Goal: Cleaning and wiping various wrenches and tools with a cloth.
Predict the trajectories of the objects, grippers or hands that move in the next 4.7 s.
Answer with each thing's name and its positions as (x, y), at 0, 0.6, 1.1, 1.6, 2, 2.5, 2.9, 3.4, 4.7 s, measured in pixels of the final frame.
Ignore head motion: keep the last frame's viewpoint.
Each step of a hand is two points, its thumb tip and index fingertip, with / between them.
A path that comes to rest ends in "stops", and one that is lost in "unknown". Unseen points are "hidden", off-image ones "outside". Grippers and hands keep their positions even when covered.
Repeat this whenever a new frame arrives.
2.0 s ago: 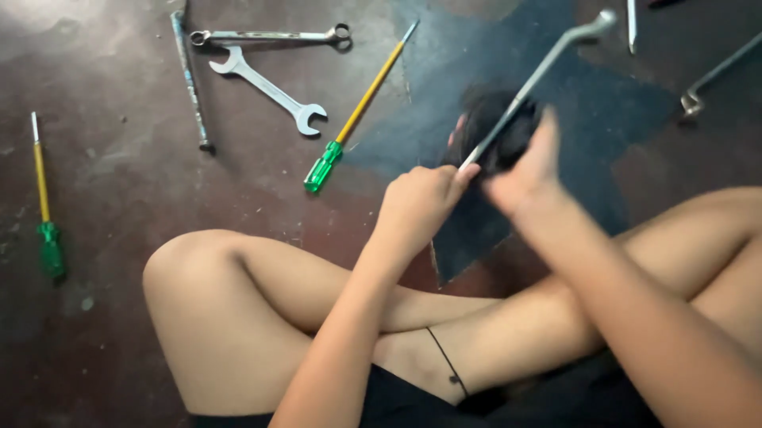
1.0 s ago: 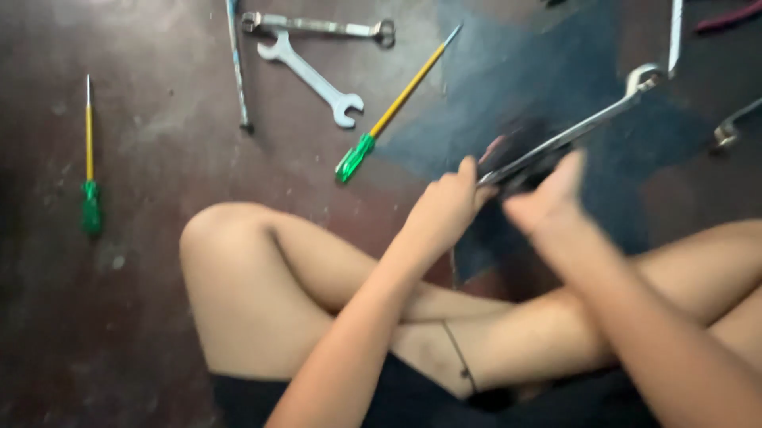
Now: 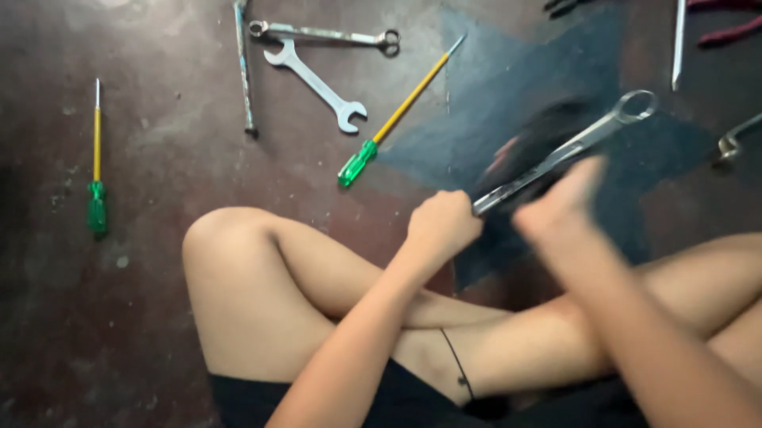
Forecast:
long silver offset ring wrench: (550, 163) (548, 158) (550, 158) (567, 160) (536, 174) (593, 158) (459, 124) (453, 144) (515, 152)
dark grey cloth: (545, 145) (604, 127) (524, 157) (573, 132) (568, 145) (570, 136) (592, 142) (586, 149) (545, 135)
left hand: (475, 219)/(464, 218) (466, 174)/(452, 180) (477, 211)/(464, 209) (472, 208)/(460, 207) (446, 211)/(435, 209) (485, 205)/(477, 207) (437, 197)/(428, 204) (440, 203)/(431, 206) (497, 207)/(476, 220)
right hand: (602, 121)/(538, 125) (668, 126)/(616, 114) (588, 122)/(537, 124) (607, 118)/(574, 130) (597, 118)/(569, 140) (620, 121)/(578, 118) (654, 141)/(606, 109) (646, 129)/(599, 109) (585, 105)/(553, 93)

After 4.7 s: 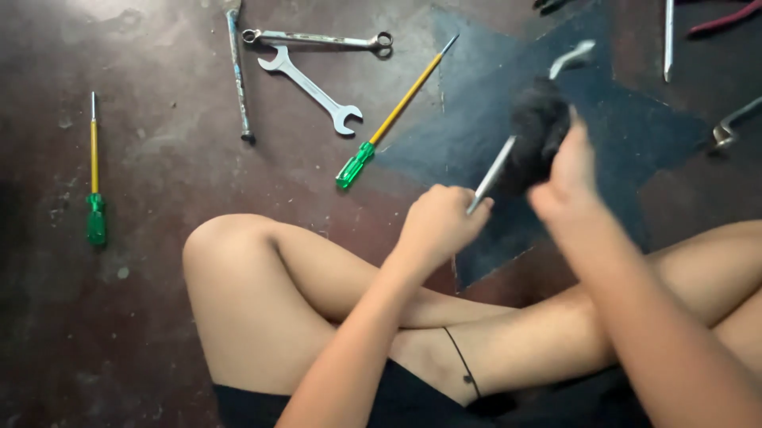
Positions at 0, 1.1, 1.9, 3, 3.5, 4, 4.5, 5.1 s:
long silver offset ring wrench: (507, 147) (544, 124) (518, 171) (504, 172) (506, 161) (546, 164) (530, 146) (524, 166)
dark grey cloth: (536, 131) (523, 140) (543, 136) (523, 148) (510, 152) (538, 139) (512, 147) (617, 107)
left hand: (491, 201)/(470, 216) (480, 203)/(462, 212) (446, 227)/(435, 223) (444, 221)/(436, 227) (465, 209)/(445, 210) (479, 214)/(464, 218) (485, 210)/(475, 221) (447, 214)/(438, 213)
right hand: (573, 100)/(542, 89) (551, 122)/(514, 124) (581, 114)/(541, 113) (554, 126)/(521, 114) (544, 135)/(513, 120) (586, 117)/(550, 126) (560, 123)/(517, 113) (671, 83)/(635, 67)

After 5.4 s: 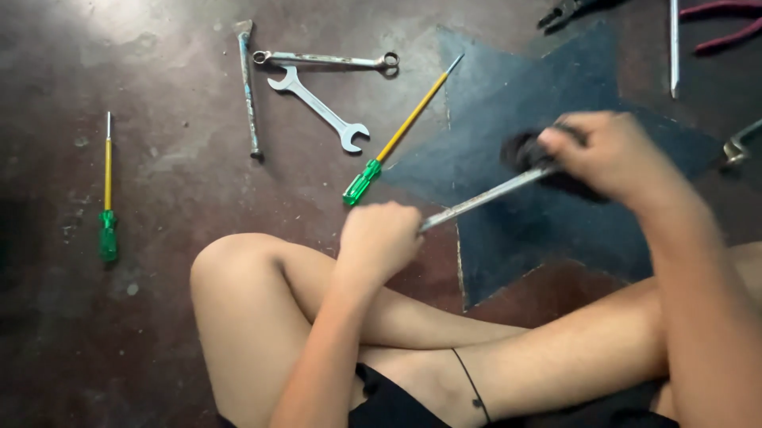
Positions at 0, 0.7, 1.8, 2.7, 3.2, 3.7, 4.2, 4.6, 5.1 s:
long silver offset ring wrench: (488, 196) (516, 166) (463, 161) (493, 161) (494, 167) (428, 171) (415, 173) (421, 165) (446, 165)
dark grey cloth: (548, 160) (473, 166) (450, 155) (473, 176) (482, 174) (436, 178) (457, 184) (452, 175) (488, 156)
left hand: (423, 240)/(418, 240) (530, 246)/(511, 273) (451, 229)/(446, 231) (471, 218)/(463, 211) (481, 220)/(466, 221) (365, 130)/(381, 149) (305, 134)/(331, 174) (329, 125)/(352, 163) (320, 145)/(343, 175)
right hand: (541, 126)/(551, 146) (480, 177)/(494, 160) (443, 188)/(479, 129) (487, 145)/(479, 154) (485, 141)/(483, 148) (447, 203)/(445, 165) (472, 174)/(464, 157) (464, 165)/(458, 148) (500, 145)/(493, 137)

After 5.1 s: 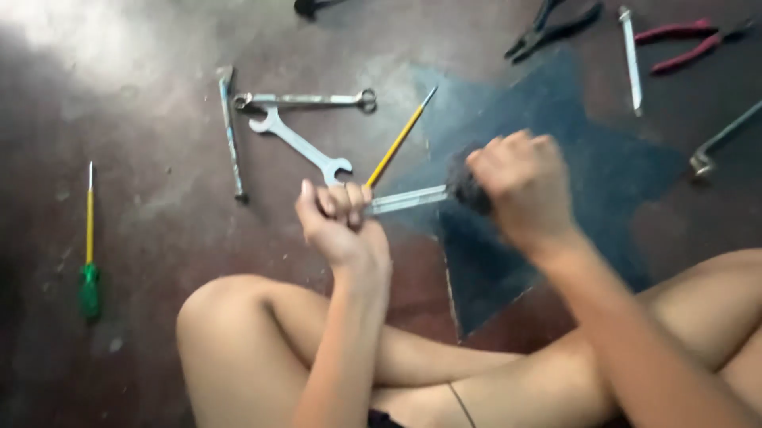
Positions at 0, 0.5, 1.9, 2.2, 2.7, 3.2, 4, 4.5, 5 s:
long silver offset ring wrench: (431, 195) (454, 207) (472, 212) (542, 166) (551, 173) (536, 193) (475, 146) (482, 158) (507, 172)
dark grey cloth: (470, 184) (432, 214) (427, 228) (521, 144) (521, 189) (568, 136) (462, 182) (477, 162) (463, 198)
left hand: (308, 183)/(332, 211) (335, 204)/(360, 229) (358, 200)/(385, 213) (483, 217)/(469, 193) (500, 248)/(481, 246) (466, 264)/(459, 266) (455, 240)/(446, 236) (458, 247)/(449, 246) (469, 264)/(455, 262)
right hand: (480, 174)/(473, 167) (442, 201)/(432, 195) (438, 207)/(431, 208) (507, 159)/(524, 137) (529, 162)/(528, 162) (575, 129)/(577, 117) (489, 160)/(477, 159) (490, 149)/(491, 138) (495, 158)/(490, 158)

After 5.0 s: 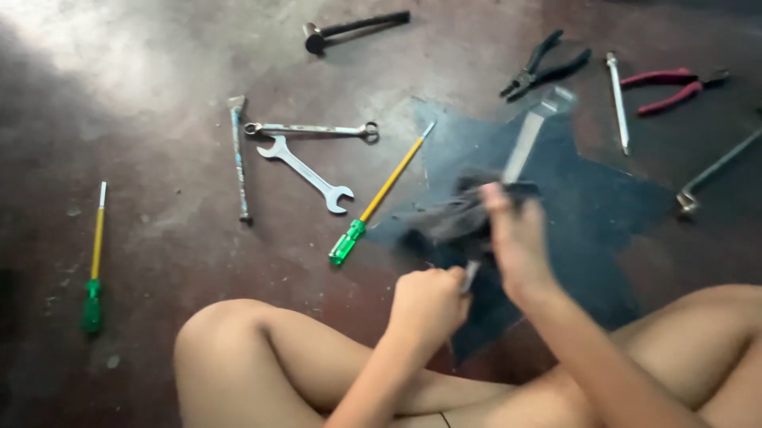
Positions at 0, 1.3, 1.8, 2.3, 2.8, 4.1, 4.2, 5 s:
long silver offset ring wrench: (501, 200) (514, 222) (499, 216) (500, 205) (499, 197) (501, 224) (495, 221) (511, 245)
dark grey cloth: (458, 222) (510, 210) (474, 224) (472, 236) (471, 222) (483, 237) (486, 220) (546, 198)
left hand: (464, 287)/(452, 285) (475, 302)/(471, 299) (478, 289)/(465, 300) (474, 288)/(463, 291) (475, 280)/(466, 282) (472, 268)/(481, 286) (473, 260)/(482, 292) (470, 292)/(458, 295)
right hand: (488, 186)/(484, 186) (524, 173)/(521, 178) (500, 183)/(494, 193) (491, 198)/(485, 206) (498, 181)/(493, 188) (498, 201)/(490, 207) (504, 187)/(495, 190) (581, 169)/(564, 170)

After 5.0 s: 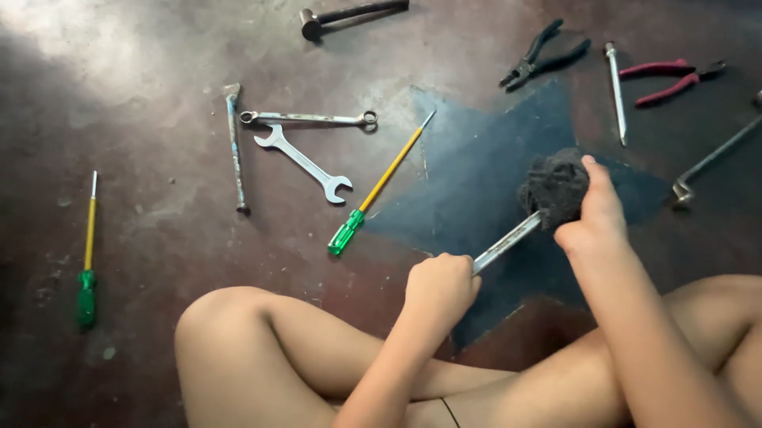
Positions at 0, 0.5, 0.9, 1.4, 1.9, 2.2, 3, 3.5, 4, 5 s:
long silver offset ring wrench: (518, 233) (458, 218) (481, 223) (438, 209) (452, 212) (375, 239) (392, 248) (470, 224) (406, 235) (306, 195)
dark grey cloth: (554, 188) (521, 206) (529, 185) (508, 205) (527, 199) (455, 231) (459, 248) (535, 195) (482, 229) (440, 275)
left hand: (477, 279)/(464, 282) (389, 212)/(379, 227) (430, 269)/(425, 271) (364, 221)/(360, 231) (384, 238)/(383, 236) (313, 216)/(316, 227) (350, 233)/(353, 242) (424, 245)/(411, 252) (365, 229)/(363, 236) (344, 177)/(364, 217)
right hand: (590, 159)/(573, 159) (538, 199)/(524, 187) (548, 165)/(543, 153) (518, 202)/(509, 191) (533, 169)/(516, 152) (471, 248)/(461, 223) (490, 253)/(481, 231) (576, 174)/(533, 158) (513, 230)/(500, 212) (430, 246)/(414, 242)

